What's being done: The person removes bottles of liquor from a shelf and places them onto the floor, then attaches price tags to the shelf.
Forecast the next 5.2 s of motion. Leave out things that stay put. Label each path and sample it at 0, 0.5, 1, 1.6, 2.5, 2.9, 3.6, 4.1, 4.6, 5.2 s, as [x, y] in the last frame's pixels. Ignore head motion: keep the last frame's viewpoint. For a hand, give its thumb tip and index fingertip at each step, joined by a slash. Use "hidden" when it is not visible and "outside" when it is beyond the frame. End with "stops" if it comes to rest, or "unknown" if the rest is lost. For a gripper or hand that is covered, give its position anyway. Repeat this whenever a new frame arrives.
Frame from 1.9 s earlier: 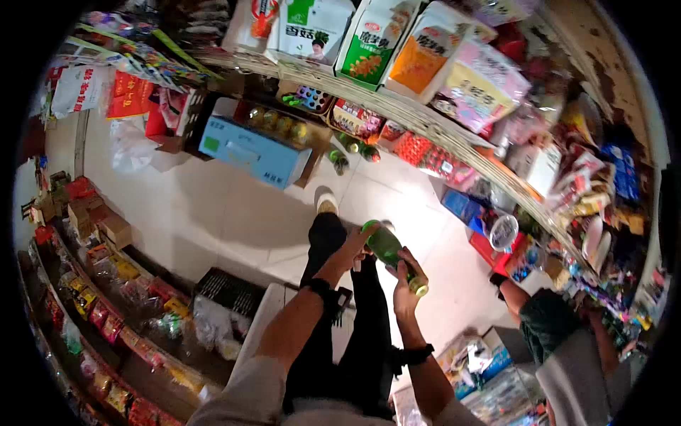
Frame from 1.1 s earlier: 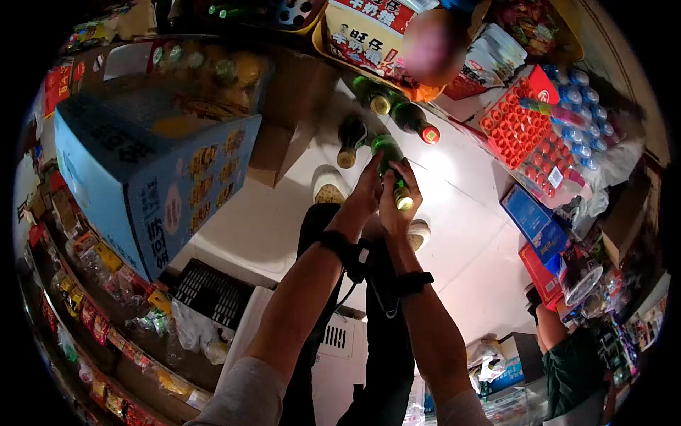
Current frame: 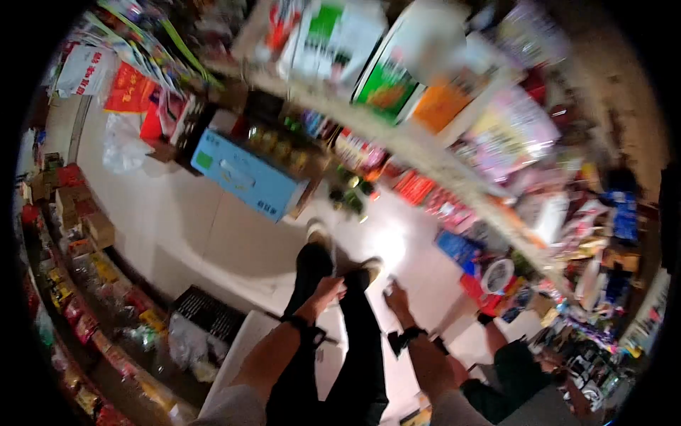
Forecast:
clear liquor bottle with red cap and label: hidden hidden hidden hidden hidden hidden hidden outside [393, 275] [390, 210]
left hand: [346, 276]/[348, 285] [393, 376]/[348, 376] unknown
right hand: [383, 291]/[392, 275] [497, 406]/[500, 392] unknown

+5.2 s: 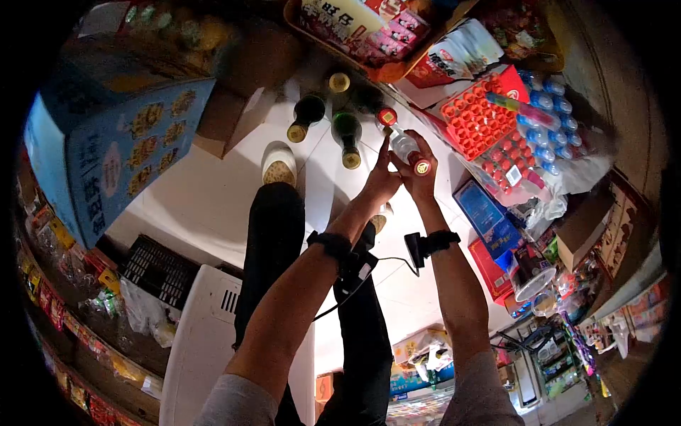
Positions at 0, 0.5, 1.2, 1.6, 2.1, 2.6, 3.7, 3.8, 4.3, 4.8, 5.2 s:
clear liquor bottle with red cap and label: hidden hidden hidden hidden hidden hidden hidden hidden outside [399, 246] [386, 176]
left hand: [409, 178]/[390, 134] [409, 164]/[390, 127] [354, 329]/[348, 330] unknown
right hand: [395, 154]/[410, 132] [395, 142]/[410, 121] [420, 275]/[437, 257] unknown

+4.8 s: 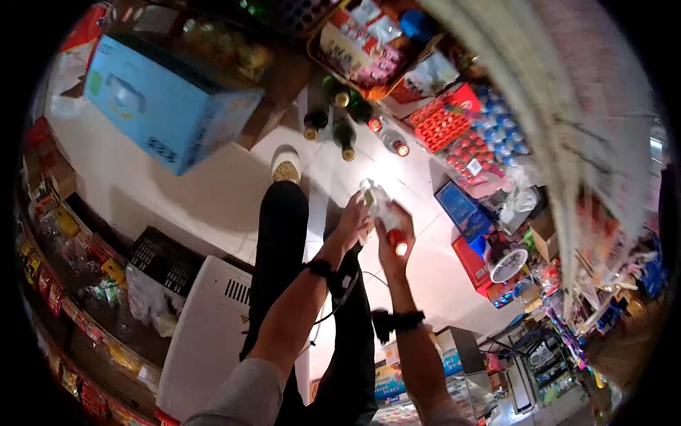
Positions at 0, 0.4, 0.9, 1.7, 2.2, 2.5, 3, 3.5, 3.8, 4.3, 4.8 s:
clear liquor bottle with red cap and label: [384, 216] [376, 170] [373, 163] stops
left hand: [371, 198]/[371, 189] [368, 160]/[380, 163] [363, 150]/[375, 152] [344, 269]/[331, 275] outside unknown
right hand: [381, 220]/[394, 205] [372, 169]/[381, 160] [366, 160]/[376, 150] [388, 269]/[397, 259] outside unknown

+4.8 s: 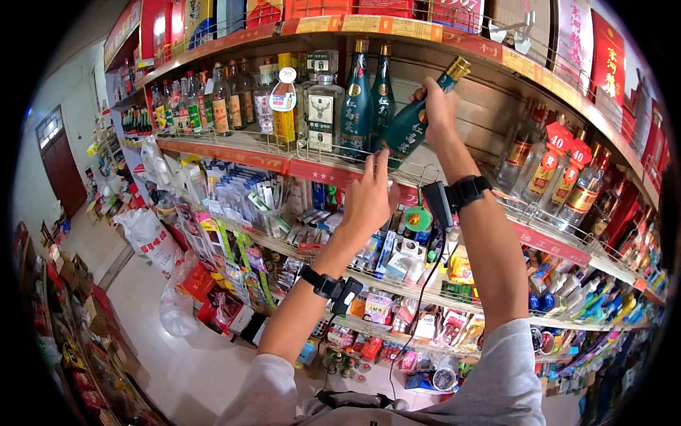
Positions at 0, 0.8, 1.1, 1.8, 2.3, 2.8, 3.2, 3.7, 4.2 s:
teal liquor bottle with gold cap: [415, 120] [424, 112] [457, 211] [367, 397] [389, 399] [384, 379] [382, 375] stops
left hand: [397, 184]/[386, 152] [425, 150]/[382, 115] [424, 236]/[387, 179] [350, 405]/[347, 384] [377, 402]/[375, 401] [383, 380]/[382, 379] [382, 377]/[381, 377] [378, 369]/[377, 372] [378, 371]/[379, 372]
right hand: [422, 79]/[425, 89] [420, 79]/[428, 101] [490, 192]/[489, 222] [372, 384]/[369, 382] [388, 389]/[389, 386] [383, 377]/[384, 373] [379, 373]/[381, 369] stops

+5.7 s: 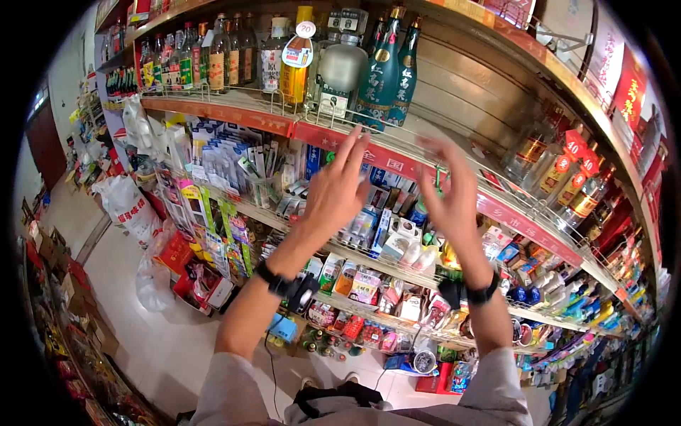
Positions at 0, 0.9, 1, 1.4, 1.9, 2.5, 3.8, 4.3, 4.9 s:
teal liquor bottle with gold cap: [379, 79] [389, 77] [394, 78] [415, 90] [460, 139] [373, 362] [360, 362] stops
left hand: [367, 181]/[368, 140] [369, 157]/[373, 117] [370, 157]/[373, 118] [392, 133]/[373, 106] [423, 160]/[399, 107] [368, 376]/[356, 350] [358, 363]/[358, 364] stops
right hand: [422, 171]/[428, 146] [396, 38]/[396, 41] [405, 40]/[405, 43] [435, 46]/[435, 55] [499, 119]/[492, 143] [377, 356]/[376, 353] [361, 362]/[362, 359] stops

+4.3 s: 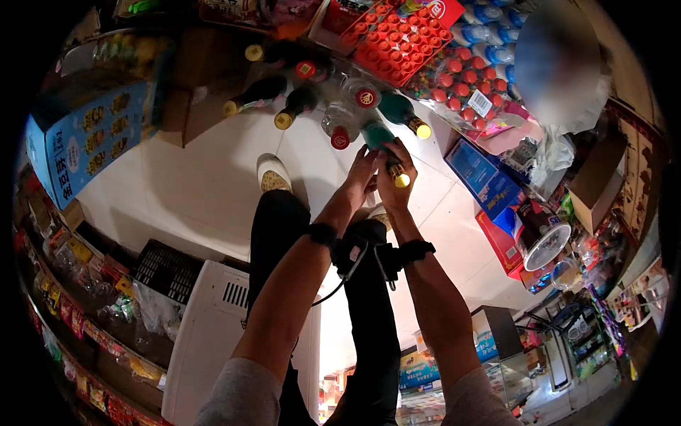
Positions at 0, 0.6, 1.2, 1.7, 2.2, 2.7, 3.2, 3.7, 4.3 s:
teal liquor bottle with gold cap: [383, 147] [382, 146] [366, 148] stops
left hand: [382, 147]/[383, 143] [380, 148]/[383, 147] [350, 221]/[346, 223] [156, 345]/[158, 335] unknown
right hand: [384, 154]/[391, 143] [380, 153]/[389, 143] [380, 216]/[388, 205] [417, 401]/[417, 394] unknown

